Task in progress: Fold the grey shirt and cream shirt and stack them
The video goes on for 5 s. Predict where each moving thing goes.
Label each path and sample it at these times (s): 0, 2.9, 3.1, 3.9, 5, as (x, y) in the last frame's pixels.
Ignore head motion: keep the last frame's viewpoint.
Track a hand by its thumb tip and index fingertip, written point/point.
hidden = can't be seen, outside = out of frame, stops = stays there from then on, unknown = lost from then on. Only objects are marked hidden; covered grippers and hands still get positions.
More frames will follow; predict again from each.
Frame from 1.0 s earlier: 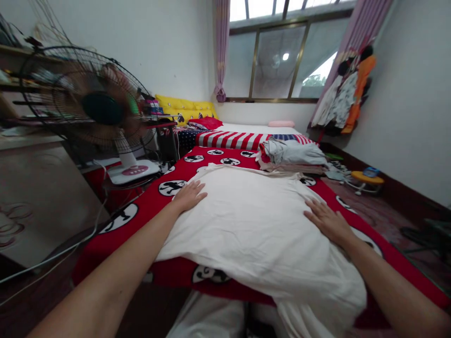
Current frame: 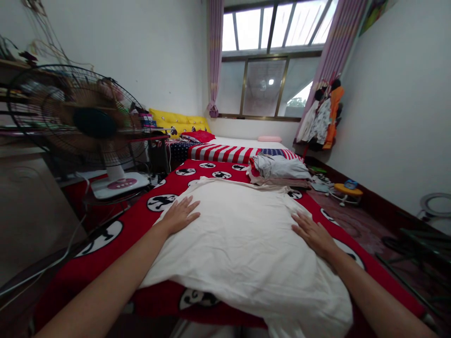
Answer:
cream shirt with yellow print: (241, 242) (244, 244) (247, 220) (243, 217) (231, 211)
left hand: (198, 213)/(198, 201) (137, 245)/(142, 244) (182, 191)/(178, 190) (205, 224)/(207, 219) (266, 200)/(265, 195)

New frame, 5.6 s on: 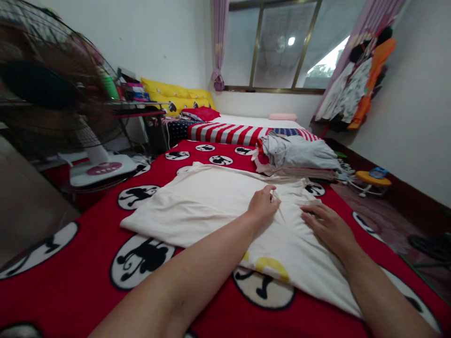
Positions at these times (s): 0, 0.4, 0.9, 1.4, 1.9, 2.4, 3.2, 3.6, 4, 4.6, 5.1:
cream shirt with yellow print: (225, 208) (236, 215) (227, 212) (231, 209) (232, 207) (236, 208) (232, 211) (244, 213) (241, 220) (241, 216) (235, 223)
left hand: (279, 201)/(276, 189) (199, 202)/(201, 198) (179, 195)/(177, 197) (183, 186)/(182, 186) (184, 184)/(186, 183) unknown
right hand: (302, 215)/(299, 211) (302, 213)/(298, 210) (278, 202)/(280, 196) (288, 196)/(290, 192) (285, 195)/(290, 187) (350, 273)/(342, 248) (337, 244)/(345, 239) (301, 218)/(303, 228) unknown

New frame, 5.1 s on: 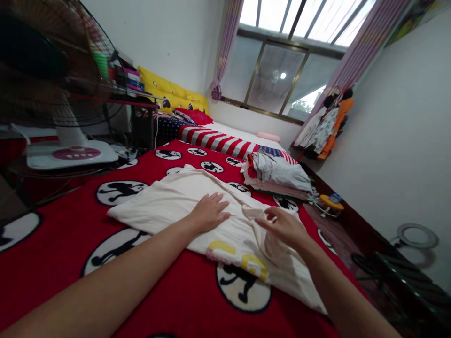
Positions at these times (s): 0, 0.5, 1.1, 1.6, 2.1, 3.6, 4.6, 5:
cream shirt with yellow print: (222, 230) (221, 228) (218, 227) (223, 223) (224, 225) (222, 216) (220, 234) (223, 234)
left hand: (229, 214)/(229, 204) (209, 180)/(210, 181) (192, 161)/(188, 160) (181, 151)/(184, 147) (156, 191)/(163, 192) (266, 219)/(269, 220) (245, 221)/(245, 206) (247, 220)/(243, 204)
right hand: (260, 218)/(266, 218) (263, 208)/(264, 212) (269, 205)/(269, 210) (286, 205)/(288, 204) (267, 240)/(265, 245) (294, 213)/(298, 230) (315, 219)/(309, 219) (289, 212)/(285, 209)

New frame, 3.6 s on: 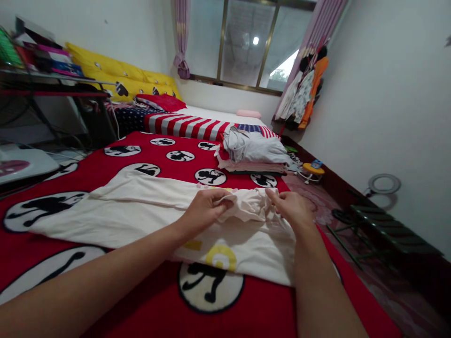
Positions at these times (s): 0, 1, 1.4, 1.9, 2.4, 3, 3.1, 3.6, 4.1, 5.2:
cream shirt with yellow print: (187, 211) (192, 229) (194, 229) (198, 229) (191, 214) (189, 220) (188, 221) (187, 220) (185, 223) (191, 218)
left hand: (232, 204)/(237, 205) (217, 209)/(218, 193) (218, 208)/(216, 191) (218, 208)/(216, 191) (233, 248)/(246, 228) (225, 208)/(228, 201) (226, 207)/(228, 200) (227, 214)/(231, 199) (209, 212)/(226, 207) (127, 193)/(115, 182)
right hand: (267, 190)/(274, 206) (290, 191)/(285, 192) (262, 190)/(260, 188) (239, 203)/(241, 189) (266, 219)/(263, 215) (242, 217)/(245, 216) (236, 221)/(243, 219) (238, 223)/(244, 226) (272, 205)/(273, 203) (226, 227)/(229, 229)

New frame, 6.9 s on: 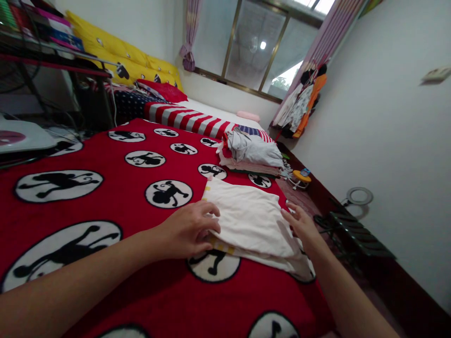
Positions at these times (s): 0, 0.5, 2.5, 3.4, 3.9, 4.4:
cream shirt with yellow print: (248, 221) (245, 221) (219, 192) (221, 194) (218, 218) (211, 210)
left hand: (209, 243)/(219, 236) (213, 243)/(212, 246) (167, 169)/(171, 172) (183, 186)/(185, 178) (225, 204)/(233, 191) (197, 186)/(198, 176)
right hand: (280, 208)/(282, 204) (275, 205)/(275, 194) unknown

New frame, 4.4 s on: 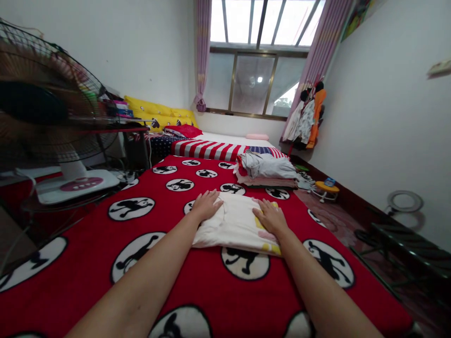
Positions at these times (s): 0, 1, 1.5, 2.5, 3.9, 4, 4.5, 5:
cream shirt with yellow print: (236, 223) (246, 227) (244, 224) (246, 221) (239, 222) stops
left hand: (222, 202)/(221, 194) (247, 216)/(247, 202) (247, 222)/(243, 207) (247, 243)/(246, 211) (207, 203)/(207, 202) (208, 210)/(208, 207) (209, 216)/(208, 215) (207, 213)/(209, 211)
right hand: (254, 209)/(257, 200) (262, 200)/(262, 191) (249, 208)/(254, 196) (257, 247)/(252, 227) unknown

